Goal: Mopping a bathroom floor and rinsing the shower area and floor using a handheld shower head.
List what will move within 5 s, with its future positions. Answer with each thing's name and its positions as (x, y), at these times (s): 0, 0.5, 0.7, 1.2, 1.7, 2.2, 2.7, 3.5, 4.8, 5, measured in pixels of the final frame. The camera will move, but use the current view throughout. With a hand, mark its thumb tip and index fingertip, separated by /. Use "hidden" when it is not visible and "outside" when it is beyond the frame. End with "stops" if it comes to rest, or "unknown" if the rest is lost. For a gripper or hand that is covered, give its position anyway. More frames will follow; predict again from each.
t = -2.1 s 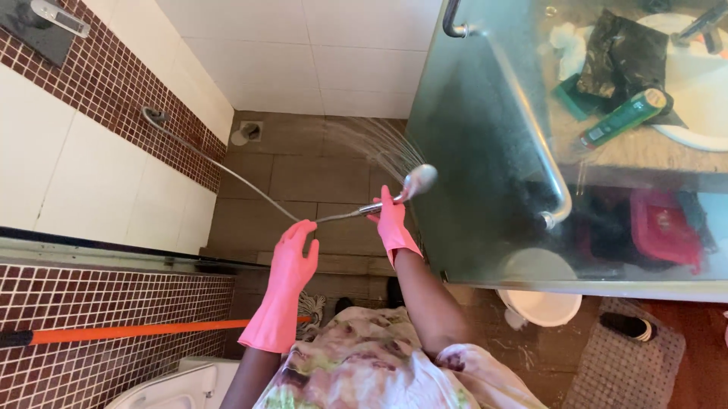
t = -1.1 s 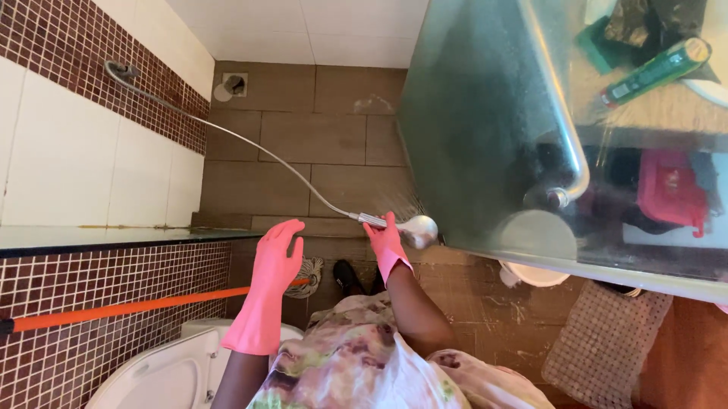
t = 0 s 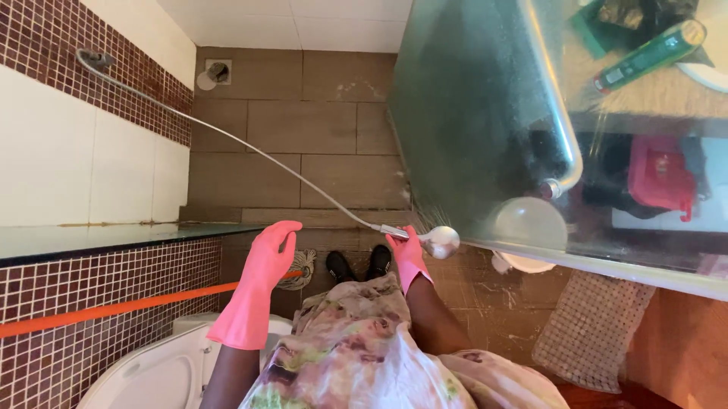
chrome handheld shower head: (432, 240) (426, 237) (430, 232) (433, 223) (388, 231) (413, 233) (370, 220) (423, 247) (378, 177) (369, 174)
left hand: (293, 233)/(299, 225) (303, 230)/(309, 222) (302, 233)/(308, 225) (297, 236)/(304, 227) (296, 233)/(303, 224) (291, 232)/(298, 224) (300, 223)/(307, 215) (318, 225)/(326, 218) (308, 207)/(312, 186) (321, 206)/(324, 184)
right hand: (411, 226)/(405, 227) (403, 226)/(397, 227) (405, 222)/(400, 222) (406, 216)/(401, 216) (362, 225)/(355, 227) (387, 223)/(378, 225) (347, 219)/(340, 221) (398, 232)/(391, 233) (351, 176)/(346, 177) (340, 180)/(337, 182)

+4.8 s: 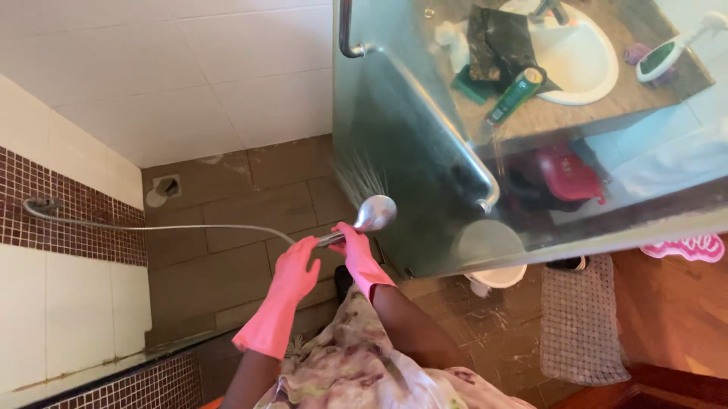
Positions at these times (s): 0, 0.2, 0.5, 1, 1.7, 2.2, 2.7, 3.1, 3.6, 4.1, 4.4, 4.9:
chrome handheld shower head: (370, 217) (360, 217) (353, 206) (342, 84) (348, 49) (347, 60) (320, 118) (309, 180) (319, 190) (334, 206) (337, 211) (336, 220)
left hand: (317, 260)/(316, 240) (326, 257)/(324, 237) (311, 249)/(306, 233) (273, 232)/(263, 221) (277, 222)/(270, 212) (280, 222)/(271, 212) (291, 241)/(283, 233) (290, 233)/(275, 218) (291, 237)/(285, 217) (298, 244)/(296, 224) (300, 250)/(299, 229) (296, 260)/(296, 237)
right hand: (344, 224)/(339, 226) (335, 230)/(332, 233) (326, 215)/(324, 218) (320, 98)/(324, 110) (326, 60)/(330, 70) (328, 75)/(330, 78) (307, 137)/(304, 143) (294, 200)/(291, 207) (294, 204)/(288, 214) (307, 214)/(301, 221) (310, 220)/(304, 226) (308, 229)/(303, 233)

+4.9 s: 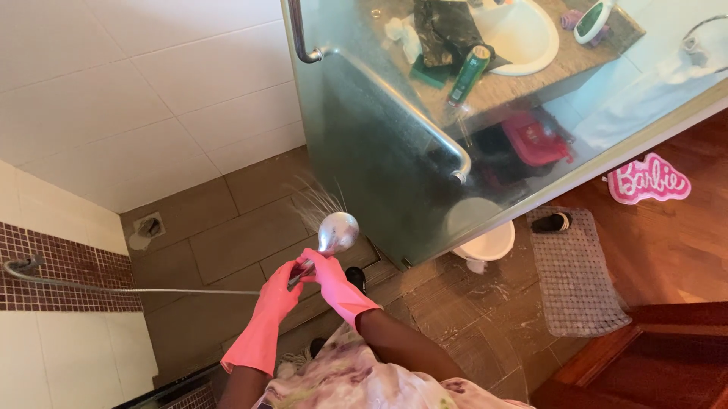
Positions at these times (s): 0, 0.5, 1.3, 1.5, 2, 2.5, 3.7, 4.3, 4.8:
chrome handheld shower head: (333, 237) (324, 256) (300, 263) (298, 263) (341, 229) (355, 213) (283, 205) (211, 232) (187, 218)
clear glass shower door without handle: (176, 390) (176, 390) (176, 390) (176, 390) (176, 390) (176, 390) outside outside outside
left hand: (300, 285)/(297, 262) (284, 303)/(281, 281) (253, 318)/(248, 310) (246, 321)/(242, 316) (277, 283)/(276, 276) (189, 269)/(195, 271) (133, 342)/(123, 341) (136, 361)/(125, 361) (137, 362)/(133, 365)
right hand: (307, 251)/(303, 257) (295, 269)/(289, 275) (277, 278)/(271, 282) (275, 280)/(269, 284) (316, 244)/(308, 249) (327, 223)/(325, 226) (268, 220)/(274, 225) (208, 255)/(209, 257) (177, 240)/(184, 245)

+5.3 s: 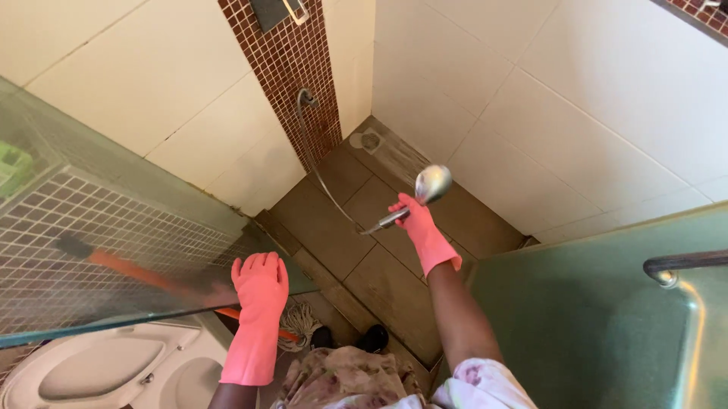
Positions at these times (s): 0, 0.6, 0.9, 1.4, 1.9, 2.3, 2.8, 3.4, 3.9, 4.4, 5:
chrome handheld shower head: (427, 189) (466, 303) (469, 325) (445, 392) (414, 408) (405, 404) (348, 345) (404, 303) (366, 301) (368, 280) (381, 283)
clear glass shower door without handle: (125, 233) (163, 251) (199, 242) (242, 222) (229, 244) (229, 244) (229, 244) (229, 244) (90, 271) (133, 273) (141, 288)
left hand: (278, 261)/(274, 257) (288, 263)/(286, 259) (309, 261)/(307, 257) (340, 253)/(339, 253) (334, 337)/(339, 332) (320, 362)/(328, 354) (247, 371)/(254, 360) (226, 326)/(210, 307) (222, 298)/(154, 295) (244, 306)/(204, 290) (259, 313)/(220, 293)
right hand: (405, 195)/(404, 200) (443, 285)/(439, 289) (448, 308)/(443, 314) (433, 365)/(422, 364) (409, 376)/(398, 373) (394, 372)/(388, 372) (332, 326)/(326, 324) (388, 318)/(391, 312) (385, 308)/(386, 297) (385, 294)/(386, 279) (394, 296)/(391, 283)

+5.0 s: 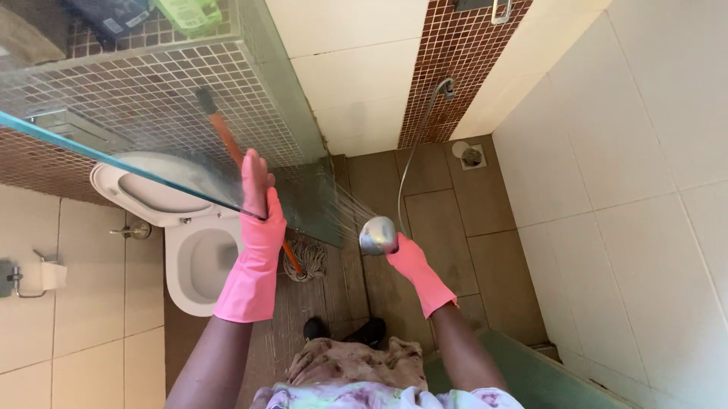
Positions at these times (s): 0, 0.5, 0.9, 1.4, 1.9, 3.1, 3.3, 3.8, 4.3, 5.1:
chrome handheld shower head: (380, 236) (385, 257) (520, 246) (496, 307) (375, 303) (287, 235) (292, 227) (302, 234) (317, 228) (335, 283)
clear glass shower door without handle: (188, 119) (209, 129) (233, 129) (224, 121) (240, 145) (355, 100) stops
left hand: (270, 193)/(248, 156) (268, 198)/(247, 161) (278, 196)/(256, 160) (282, 189)/(262, 152) (223, 234)/(209, 205) (169, 298)/(181, 288) (170, 295)/(181, 287) (173, 291)/(184, 283) (169, 288)/(181, 281) (161, 319)/(172, 310)
right hand: (386, 252)/(389, 241) (397, 274)/(401, 265) (493, 251)/(502, 257) (478, 306)/(486, 308) (381, 316)/(386, 306) (270, 249)/(278, 249) (274, 240)/(281, 239) (292, 253)/(298, 250) (303, 241)/(311, 242) (338, 300)/(346, 294)

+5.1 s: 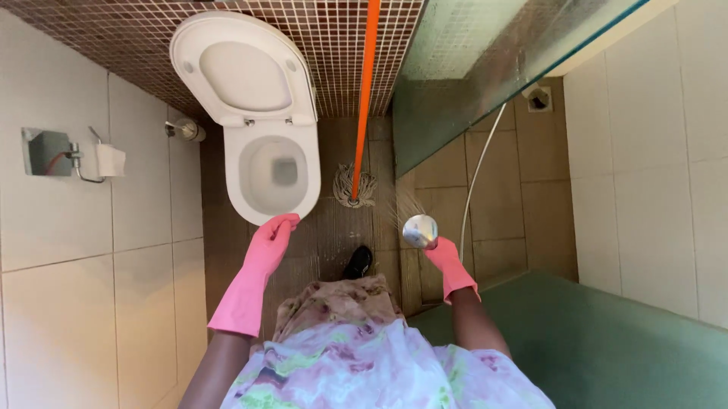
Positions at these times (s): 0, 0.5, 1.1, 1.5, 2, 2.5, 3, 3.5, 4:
chrome handheld shower head: (421, 232) (400, 253) (337, 290) (339, 287) (304, 281) (258, 297) (212, 264) (186, 233) (189, 217)
left hand: (288, 226)/(296, 219) (251, 278)/(258, 267) (190, 369)/(195, 355) (176, 403)/(179, 387) (184, 402)/(188, 386) (171, 393)/(176, 379) (133, 347)/(139, 335) (113, 337)/(120, 325) (106, 337)/(114, 324)
right hand: (423, 250)/(429, 245) (408, 268)/(411, 258) (348, 299)/(350, 286) (350, 293)/(352, 281) (319, 286)/(320, 275) (271, 306)/(270, 290) (225, 277)/(226, 262) (197, 246)/(202, 232) (199, 230)/(204, 215)

